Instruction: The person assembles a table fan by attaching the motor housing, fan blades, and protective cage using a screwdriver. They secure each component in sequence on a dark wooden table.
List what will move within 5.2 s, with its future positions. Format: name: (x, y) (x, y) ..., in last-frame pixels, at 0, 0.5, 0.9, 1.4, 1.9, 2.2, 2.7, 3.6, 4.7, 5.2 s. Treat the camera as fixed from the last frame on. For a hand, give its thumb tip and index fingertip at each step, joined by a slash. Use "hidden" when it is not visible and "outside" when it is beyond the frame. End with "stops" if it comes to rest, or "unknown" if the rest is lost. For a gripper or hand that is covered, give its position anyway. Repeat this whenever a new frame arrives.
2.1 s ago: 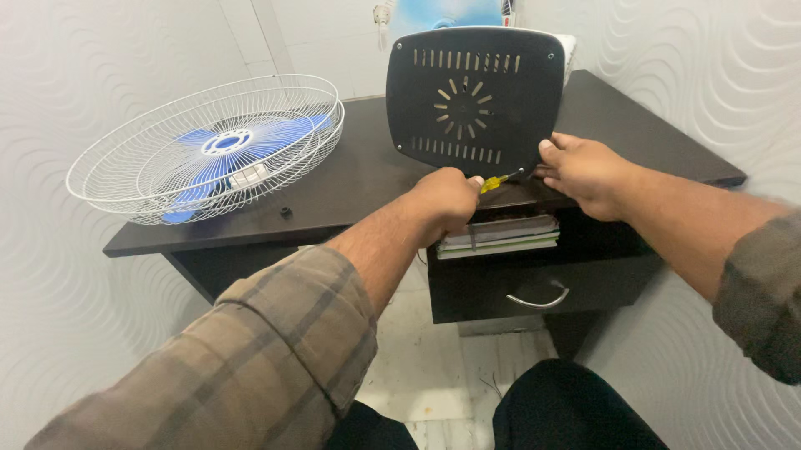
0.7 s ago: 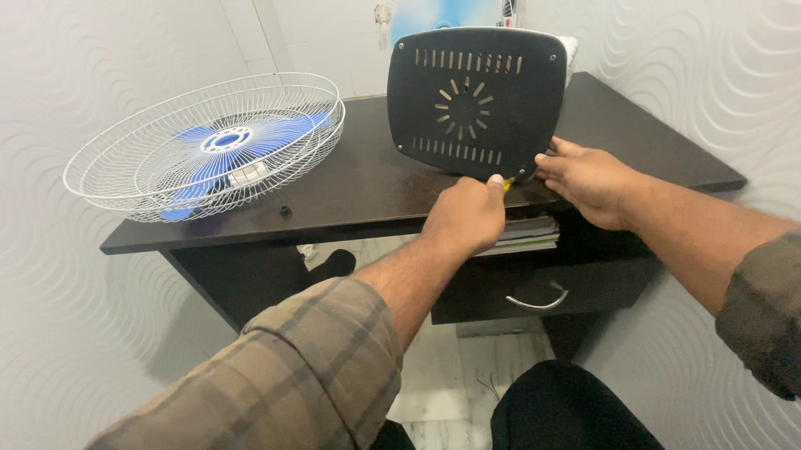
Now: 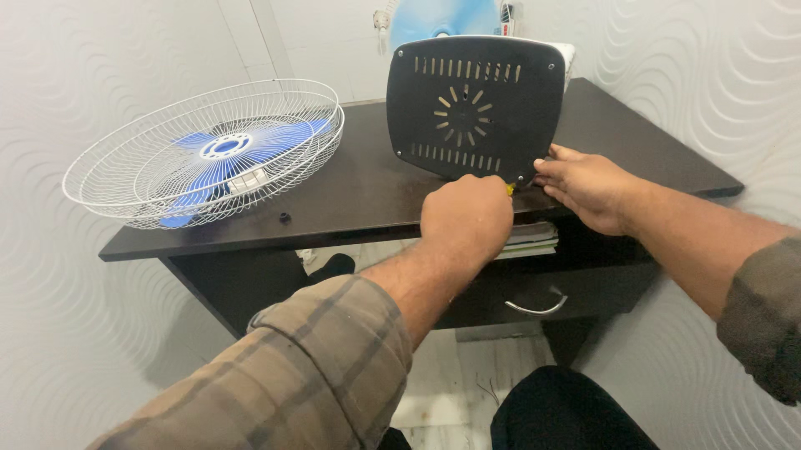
yellow-handled screwdriver: (511, 189) (499, 191) (502, 192) (498, 194) (498, 193) (502, 186) (500, 191) hidden (376, 204) (403, 190)
left hand: (497, 204)/(489, 211) (485, 187)/(484, 222) (498, 207)/(475, 215) (493, 207)/(483, 201) (489, 193)/(480, 220) (502, 192)/(481, 195) (496, 199)/(480, 206) (508, 196)/(495, 206) (373, 221)/(353, 221) (403, 211)/(384, 219)
right hand: (538, 161)/(543, 148) (539, 158)/(550, 148) (541, 159)/(547, 150) (538, 159)/(550, 151) (534, 158)/(534, 149) (536, 151)/(530, 147) (538, 153)/(539, 150) (538, 155)/(525, 153) (454, 212)/(470, 205) (412, 198)/(402, 210)

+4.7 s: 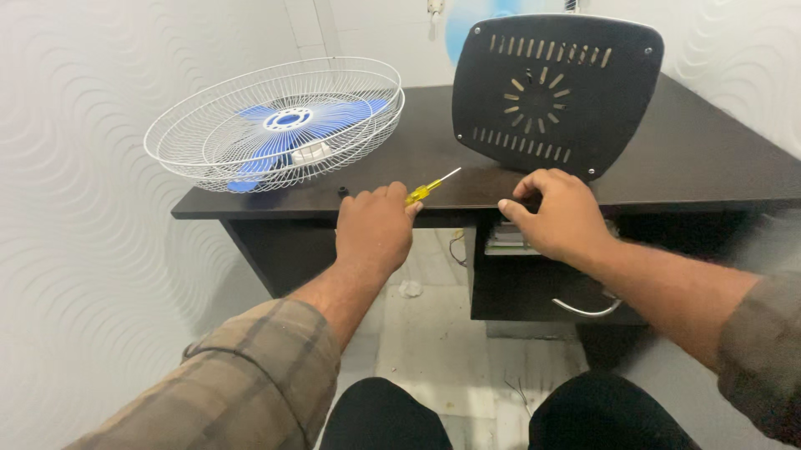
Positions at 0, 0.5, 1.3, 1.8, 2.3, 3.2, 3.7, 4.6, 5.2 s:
yellow-handled screwdriver: (423, 191) (453, 179) (523, 168) (670, 145) (638, 136) (750, 139) (727, 142) (667, 170) (695, 144)
white fan body with motor and base: (553, 95) (553, 95) (553, 95) (553, 95) (544, 97) (625, 101) (631, 107) (584, 104) (605, 101)
left hand: (419, 208)/(399, 207) (452, 200)/(431, 208) (444, 268)/(422, 190) (441, 258)/(418, 191) (439, 260)/(418, 192) (525, 182)/(477, 125) (530, 184)/(515, 155) (455, 199)/(423, 166) (440, 214)/(399, 178)
right hand: (503, 205)/(519, 198) (462, 188)/(449, 199) (519, 181)/(520, 203) (604, 164)/(647, 160) (587, 170)/(621, 155) (672, 165)/(723, 156) (646, 175)/(714, 161) (584, 190)/(669, 148) (617, 182)/(692, 147)

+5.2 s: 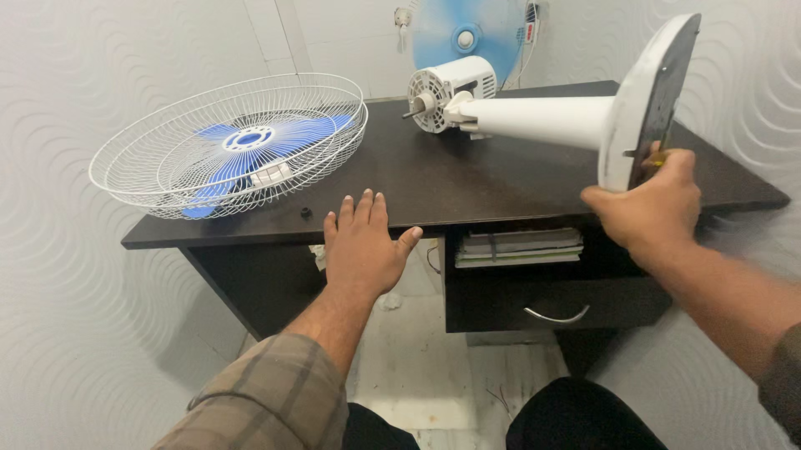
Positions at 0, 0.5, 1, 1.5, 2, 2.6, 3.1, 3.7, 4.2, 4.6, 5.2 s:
yellow-handled screwdriver: (658, 156) (683, 158) (706, 159) (729, 160) (667, 168) (626, 178) (658, 152) (623, 133) (612, 145) (721, 133) (702, 149)
white fan body with motor and base: (569, 120) (604, 133) (593, 139) (591, 136) (591, 134) (596, 137) (603, 107) (586, 68) (596, 66) (581, 60) (585, 68)
left hand: (417, 231)/(375, 195) (420, 230)/(374, 198) (414, 216)/(369, 195) (421, 190)/(360, 155) (418, 197)/(378, 172) (413, 193)/(403, 190) (420, 133)/(407, 143) (423, 69)/(404, 85) (457, 143)/(396, 79) (448, 160)/(375, 102) (458, 185)/(384, 129)
right hand: (588, 194)/(656, 159) (680, 197)/(701, 156) (671, 196)/(713, 160) (693, 195)/(750, 166) (637, 183)/(683, 163) (588, 153)/(587, 155) (633, 103)/(619, 113) (624, 79)/(593, 107) (605, 92)/(578, 121) (666, 126)/(713, 135) (667, 168)/(685, 166)

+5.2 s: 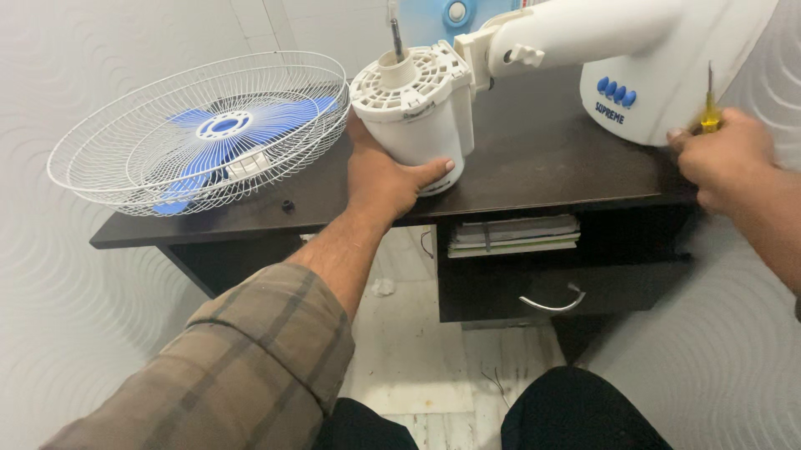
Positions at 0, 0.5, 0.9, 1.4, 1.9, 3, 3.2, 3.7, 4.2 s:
yellow-handled screwdriver: (711, 115) (727, 118) (717, 125) (636, 126) (549, 140) (421, 164) (409, 164) (440, 171) (554, 147)
white plastic lock nut: (248, 165) (248, 165) (248, 165) (248, 165) (248, 165) (259, 169) (264, 170) (234, 133) (304, 118)
left hand: (450, 162)/(368, 103) (448, 162)/(363, 95) (439, 169)/(365, 103) (409, 184)/(346, 134) (340, 189)/(333, 183) (295, 190)/(250, 167) (298, 191)/(246, 184) (294, 164)/(231, 169) (309, 98)/(306, 129)
right hand: (673, 137)/(692, 135) (682, 137)/(716, 129) (683, 136)/(719, 122) (600, 138)/(604, 140) (513, 133)/(508, 168) (387, 166)/(387, 198) (372, 166)/(376, 199) (404, 170)/(406, 203) (521, 139)/(521, 180)

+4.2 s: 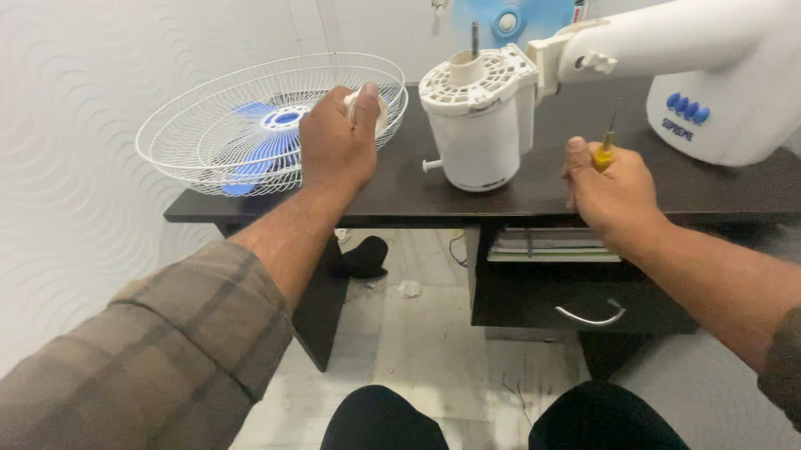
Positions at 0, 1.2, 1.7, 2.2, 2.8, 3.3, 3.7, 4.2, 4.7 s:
yellow-handled screwdriver: (605, 151) outside (800, 109) (796, 115) outside outside outside (789, 115) (788, 100)
white fan body with motor and base: (657, 40) (655, 48) (658, 47) (656, 49) (651, 44) (626, 42) (624, 42) (617, 45) (620, 69)
left hand: (372, 91)/(364, 120) (501, 144)/(442, 97) (496, 135)/(437, 105) (491, 126)/(440, 126) (492, 155)/(422, 100) (477, 159)/(406, 100) (477, 153)/(407, 105) (475, 152)/(410, 99) (477, 149)/(412, 107)
right hand: (572, 141)/(567, 182) (753, 119)/(785, 120) (748, 122)/(782, 103) (749, 123)/(784, 112) (780, 96)/(800, 105) (779, 36)/(797, 44) (738, 120)/(771, 108) (755, 111)/(771, 113) (736, 116)/(770, 112)

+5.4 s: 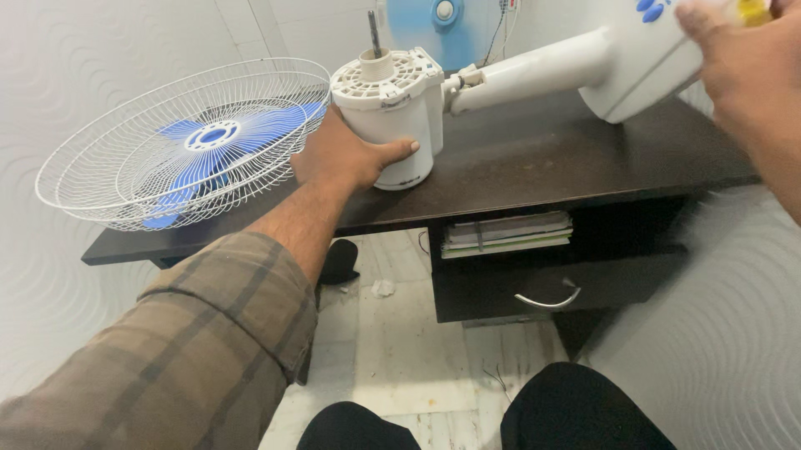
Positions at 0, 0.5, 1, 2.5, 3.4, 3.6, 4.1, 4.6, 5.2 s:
yellow-handled screwdriver: (752, 9) (742, 30) (728, 71) (510, 157) (524, 150) (527, 149) (528, 146) (529, 143) (553, 75)
white fan body with motor and base: (548, 69) (562, 87) (577, 86) (582, 83) (579, 91) (581, 83) (584, 86) (589, 82) (617, 82)
white plastic lock nut: hidden hidden hidden (436, 171) (494, 170) (495, 168) (496, 165) (496, 163) (517, 79)
left hand: (416, 152)/(349, 108) (417, 153)/(354, 115) (431, 148)/(372, 109) (426, 172)/(420, 188) (408, 49)/(342, 65) (430, 17)/(394, 74) (423, 26)/(397, 61) (416, 42)/(405, 54) (417, 56)/(417, 48)
right hand: (701, 19)/(733, 1) (714, 30)/(729, 19) (703, 70)/(738, 65) (481, 181)/(477, 175) (493, 173)/(500, 174) (494, 173)/(501, 174) (496, 169)/(501, 171) (496, 168)/(504, 168) (514, 87)/(515, 93)

